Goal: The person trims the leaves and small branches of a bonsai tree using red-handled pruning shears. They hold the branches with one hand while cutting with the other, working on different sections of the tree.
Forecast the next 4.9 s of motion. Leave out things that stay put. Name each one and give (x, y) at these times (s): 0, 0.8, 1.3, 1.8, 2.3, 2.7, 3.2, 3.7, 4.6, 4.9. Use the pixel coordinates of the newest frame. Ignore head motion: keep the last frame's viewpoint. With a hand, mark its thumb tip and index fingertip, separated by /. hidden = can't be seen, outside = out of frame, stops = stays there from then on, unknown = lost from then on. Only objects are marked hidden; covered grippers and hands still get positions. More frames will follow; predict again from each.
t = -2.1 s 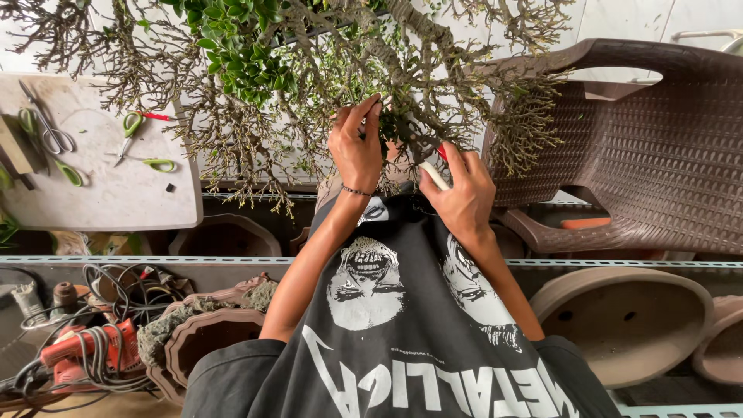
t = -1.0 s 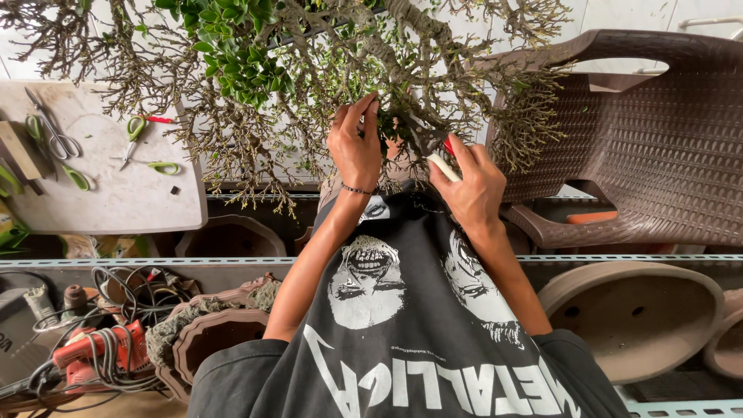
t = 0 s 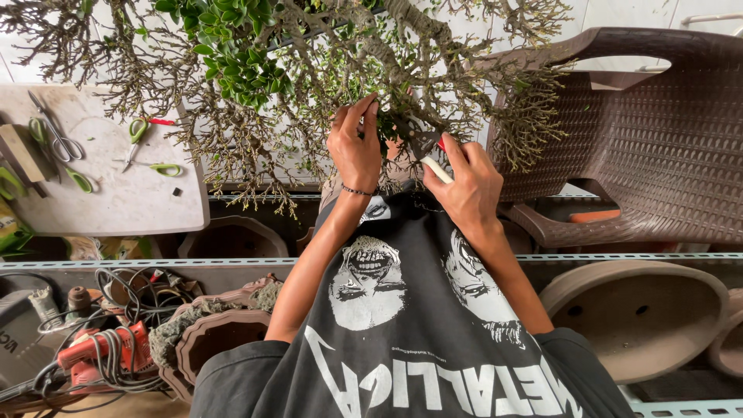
right hand: (427, 166)/(444, 136) (429, 164)/(444, 134) (430, 158)/(442, 129) (430, 162)/(446, 133) (424, 161)/(443, 130) (427, 164)/(447, 135) (428, 159)/(443, 135) (433, 150)/(437, 149) (429, 157)/(430, 173) (425, 157)/(424, 178)

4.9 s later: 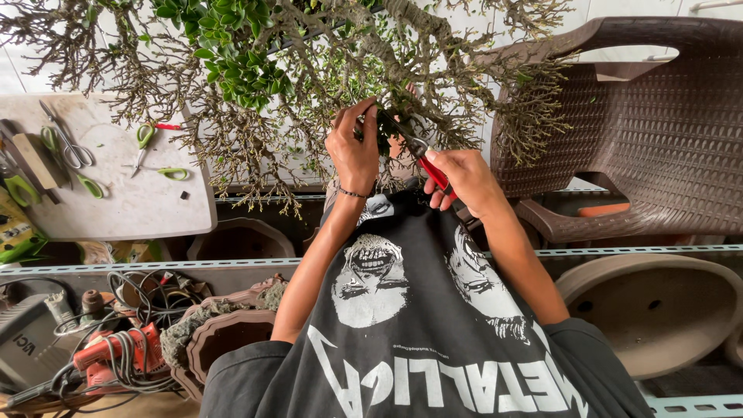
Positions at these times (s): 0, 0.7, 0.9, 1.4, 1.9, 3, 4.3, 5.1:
red and white handled pruning shears: (421, 153) (422, 155) (422, 155) (421, 153) (417, 157) (419, 155) (438, 164) (425, 161)
left hand: (370, 109)/(372, 100) (368, 115)/(372, 106) (366, 115)/(370, 109) (369, 120)/(374, 114) (375, 116)/(378, 104) (373, 141)/(383, 126) (380, 145)/(388, 136) (381, 142)/(385, 137)
right hand: (426, 154)/(425, 174) (431, 160)/(428, 173) (428, 159)/(426, 174) (425, 158)/(424, 173) (423, 160)/(420, 177) (424, 162)/(422, 174) (434, 180)/(453, 152) (420, 173)/(439, 151)

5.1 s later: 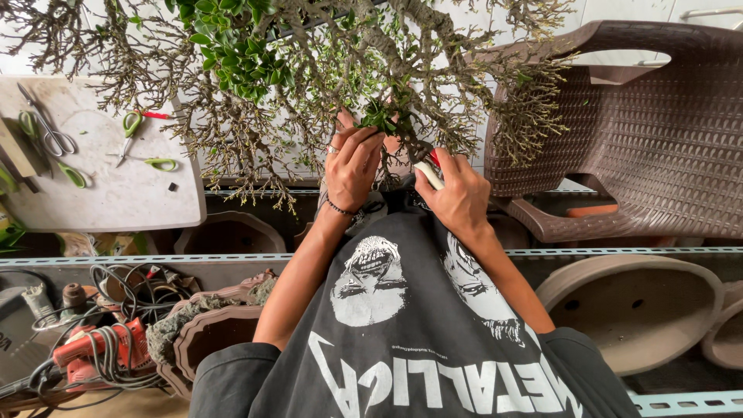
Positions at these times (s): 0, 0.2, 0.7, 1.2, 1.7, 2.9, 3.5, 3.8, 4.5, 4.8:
left hand: (381, 138)/(385, 133) (381, 138)/(384, 134) (374, 127)/(374, 122) (373, 127)/(372, 124) (371, 126)/(369, 122) (375, 133)/(379, 125) (382, 122)/(374, 110) (381, 118)/(377, 113) (385, 134)/(381, 115) (376, 138)/(377, 128)
right hand: (419, 171)/(438, 150) (422, 174)/(442, 150) (431, 170)/(451, 143) (426, 168)/(444, 141) (424, 174)/(444, 147) (419, 159)/(415, 176) (424, 166)/(421, 180) (424, 169)/(420, 183) (431, 167)/(428, 178) (427, 164)/(426, 176)

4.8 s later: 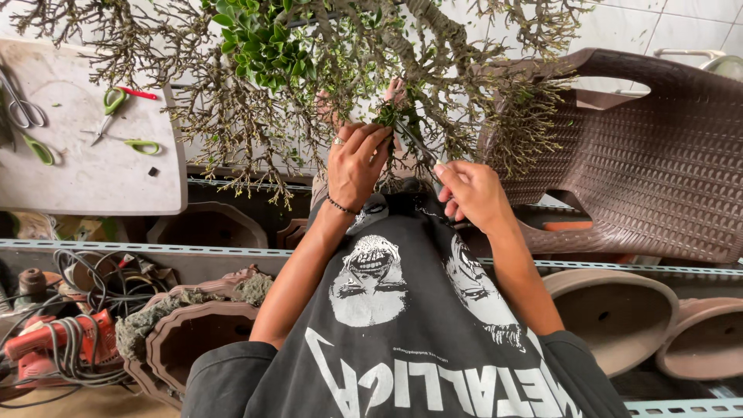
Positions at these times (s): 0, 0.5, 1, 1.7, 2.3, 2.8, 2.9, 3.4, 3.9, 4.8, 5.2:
red and white handled pruning shears: (433, 161) (426, 156) (412, 164) (441, 167) (445, 168) (454, 170) (454, 169) (454, 172) (451, 173) (427, 165) (438, 171)
left hand: (389, 140)/(392, 130) (387, 143)/(390, 134) (387, 142)/(392, 133) (385, 138)/(382, 111) (382, 118)/(385, 104) (392, 115)/(394, 106) (394, 117)/(391, 113) (390, 120)/(388, 118) (383, 136)/(384, 126) (383, 137)/(382, 133) (385, 143)/(385, 136)
right hand: (438, 170)/(435, 182) (430, 163)/(430, 174) (416, 165)/(408, 182) (438, 176)/(453, 171) (441, 178)/(457, 173) (449, 181)/(465, 173) (449, 182)/(466, 172) (447, 185)/(464, 173) (451, 184)/(460, 178) (432, 163)/(428, 180) (444, 171)/(439, 184)

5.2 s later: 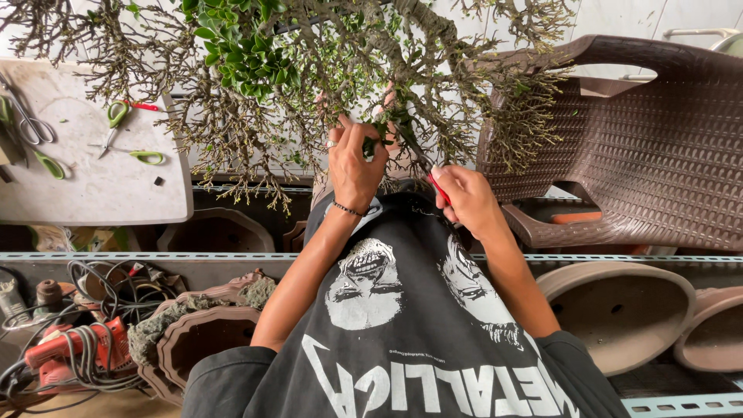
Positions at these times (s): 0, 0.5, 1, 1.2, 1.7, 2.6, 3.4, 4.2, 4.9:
red and white handled pruning shears: (430, 172) (413, 165) (417, 161) (419, 166) (411, 161) (405, 164) (409, 165) (446, 166) (518, 162)
left hand: (377, 145)/(376, 138) (379, 144)/(389, 133) (378, 143)/(387, 131) (376, 142)/(383, 125) (375, 145)/(385, 126) (368, 158)/(379, 140) (368, 160)/(384, 141) (392, 154)/(385, 129) (391, 130)/(406, 113)
right hand: (436, 171)/(432, 185) (419, 165)/(412, 185) (416, 168)/(420, 182) (414, 178)/(431, 175) (404, 174)/(424, 167) (411, 162)/(407, 173) (422, 161)/(402, 182) (458, 166)/(452, 186) (530, 173)/(512, 175)

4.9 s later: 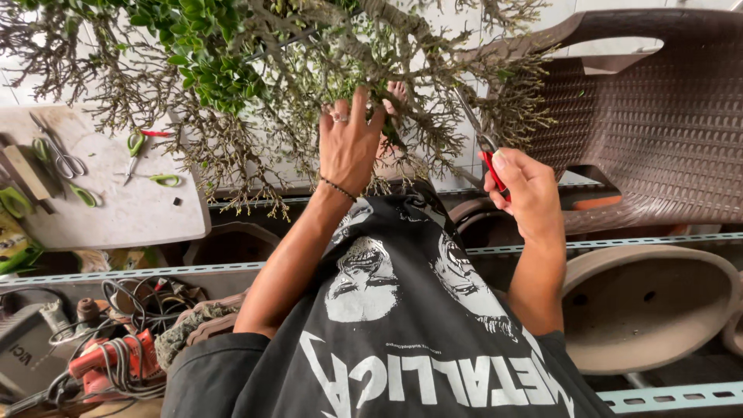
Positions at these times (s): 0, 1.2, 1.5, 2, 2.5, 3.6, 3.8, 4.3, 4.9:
red and white handled pruning shears: (486, 147) (442, 170) (421, 157) (418, 158) (416, 158) (407, 151) (413, 139) (412, 137) (428, 139)
left hand: (366, 130)/(378, 112) (374, 140)/(373, 136) (373, 139)/(369, 135) (375, 135)/(370, 133) (369, 137)/(371, 128) (364, 138)/(372, 134) (367, 138)/(369, 137) (347, 158)/(346, 135) (358, 162)/(359, 156)
right hand: (498, 157)/(483, 162) (437, 186)/(456, 169) (418, 173)/(440, 153) (418, 172)/(437, 157) (413, 173)/(432, 160) (405, 165)/(427, 152) (409, 155)/(433, 136) (409, 156)/(433, 127) (426, 155)/(444, 126)

